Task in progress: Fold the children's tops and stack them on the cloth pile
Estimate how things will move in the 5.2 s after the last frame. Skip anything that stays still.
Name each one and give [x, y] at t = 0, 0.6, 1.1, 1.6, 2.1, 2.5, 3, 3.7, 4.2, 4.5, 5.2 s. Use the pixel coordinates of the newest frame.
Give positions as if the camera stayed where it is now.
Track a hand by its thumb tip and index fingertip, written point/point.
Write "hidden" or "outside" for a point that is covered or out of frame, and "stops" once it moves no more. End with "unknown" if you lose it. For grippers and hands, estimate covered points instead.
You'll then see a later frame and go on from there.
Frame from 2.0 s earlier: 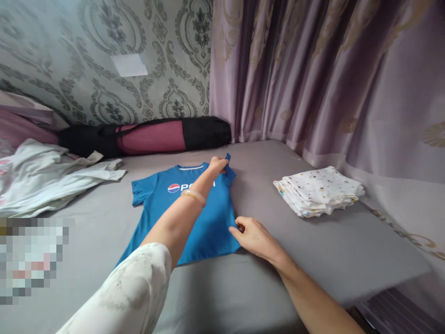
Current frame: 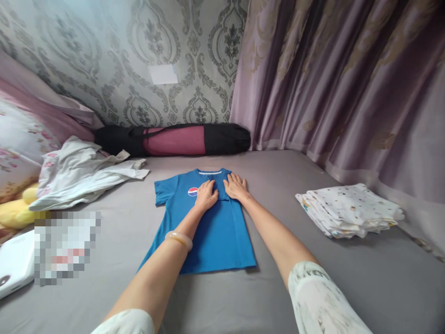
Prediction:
left hand: [216, 190]/[216, 181] [216, 190]/[216, 181] [219, 191]/[214, 180] [219, 191]/[216, 183] [215, 189]/[216, 182] [218, 188]/[217, 184] [221, 191]/[215, 183] [218, 189]/[217, 184] [216, 190]/[216, 183] [213, 180]/[211, 179] [212, 178]/[213, 177]
right hand: [225, 180]/[227, 175] [231, 172]/[229, 172] [222, 180]/[223, 174] [221, 175]/[224, 169] [224, 190]/[227, 181] [226, 221]/[231, 205] [229, 264]/[239, 238] [221, 185]/[227, 178] [220, 180]/[225, 173] [221, 179]/[225, 173] [229, 179]/[226, 178]

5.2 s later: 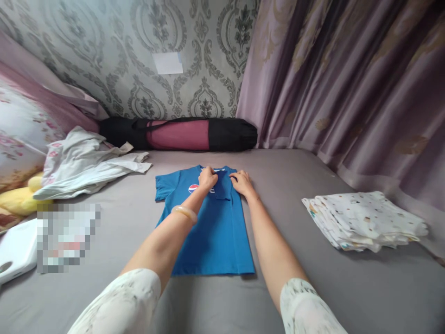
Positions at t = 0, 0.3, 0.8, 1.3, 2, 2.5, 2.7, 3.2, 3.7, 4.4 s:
left hand: [214, 176]/[215, 174] [225, 177]/[227, 174] [229, 185]/[233, 185] [227, 189]/[227, 187] [210, 198]/[209, 194] [177, 247]/[174, 230] [173, 252]/[171, 233] [172, 255]/[172, 236] stops
right hand: [232, 178]/[229, 176] [233, 178]/[229, 173] [237, 178]/[231, 173] [229, 173]/[225, 168] [225, 178]/[228, 171] [215, 179]/[225, 172] [216, 179]/[225, 172] [207, 186]/[217, 177] [220, 174]/[228, 168] [218, 188]/[226, 179]

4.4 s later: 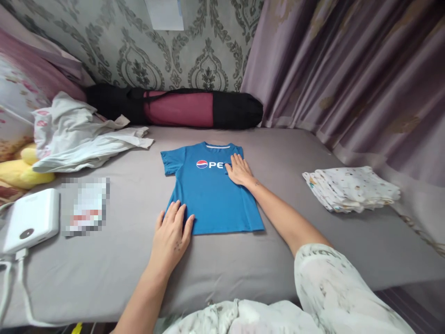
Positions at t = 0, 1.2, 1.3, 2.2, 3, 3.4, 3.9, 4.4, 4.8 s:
left hand: [191, 219]/[188, 206] [183, 217]/[183, 208] [179, 215]/[179, 207] [168, 214]/[168, 218] [186, 222]/[194, 215] [194, 222]/[201, 216] [191, 221]/[201, 215] [189, 222]/[201, 211] [189, 225]/[201, 214]
right hand: [226, 164]/[232, 156] [233, 217]/[235, 196] [232, 215]/[233, 197] [159, 165]/[164, 156] [201, 147]/[202, 147] [208, 155]/[210, 153] [212, 157]/[212, 157] [209, 158]/[208, 151] [214, 151]/[212, 148]

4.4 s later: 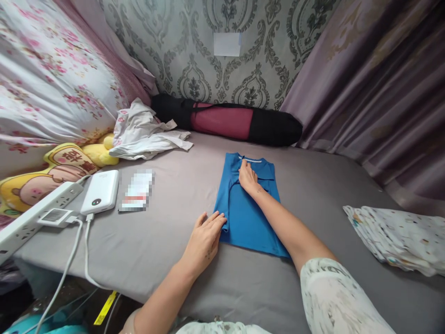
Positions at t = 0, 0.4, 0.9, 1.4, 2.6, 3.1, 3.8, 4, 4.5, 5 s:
left hand: [217, 229]/[229, 221] [217, 231]/[229, 223] [222, 233]/[233, 223] [230, 241]/[234, 224] [206, 218]/[214, 212] [204, 219]/[211, 212] [194, 220]/[204, 209] [201, 206]/[211, 198] [234, 195]/[232, 183] [222, 167]/[227, 165]
right hand: [241, 170]/[241, 162] [247, 164]/[245, 161] [229, 154]/[230, 155] [231, 153]/[231, 155] [217, 177]/[225, 167] [209, 191]/[216, 178] [203, 218]/[208, 200] [210, 215]/[212, 197] [235, 191]/[238, 179] [245, 161]/[248, 167]

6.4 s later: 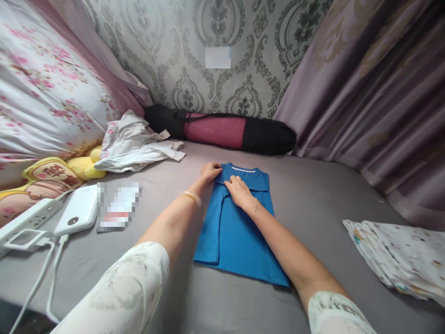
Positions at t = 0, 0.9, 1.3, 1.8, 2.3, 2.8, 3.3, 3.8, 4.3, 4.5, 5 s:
blue Pepsi children's T-shirt: [241, 220] [241, 219] [242, 218] [242, 218] [242, 218] [242, 218] [242, 222] [240, 221] [241, 220] [242, 215] [240, 207]
left hand: [222, 169]/[221, 168] [228, 172]/[229, 168] [234, 177]/[229, 169] [238, 180]/[229, 169] [238, 182]/[227, 172] [235, 226]/[227, 205] [227, 272]/[220, 251] [214, 267]/[217, 269] [202, 250]/[214, 243] [208, 238]/[210, 232] [213, 219]/[209, 223]
right hand: [232, 187]/[225, 187] [222, 188]/[225, 179] [248, 179]/[257, 172] [248, 182]/[257, 175] [248, 186]/[255, 179] [247, 224]/[253, 207] [255, 271]/[262, 261] [252, 277]/[255, 270] [285, 270]/[265, 255] [280, 257]/[271, 254] [277, 236]/[274, 222]

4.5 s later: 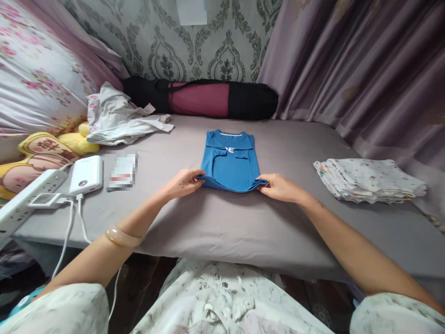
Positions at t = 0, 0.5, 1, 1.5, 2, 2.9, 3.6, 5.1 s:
left hand: [204, 181]/[206, 180] [207, 171]/[204, 175] [200, 170]/[199, 164] [221, 180]/[223, 169] [220, 179]/[221, 165] [214, 186]/[216, 177] [216, 179]/[215, 173] [207, 146]/[209, 148]
right hand: [262, 188]/[255, 189] [260, 177]/[258, 170] [260, 174]/[255, 169] [230, 188]/[222, 176] [243, 181]/[240, 169] [247, 187]/[240, 181] [257, 178]/[245, 171] [256, 150]/[255, 155]

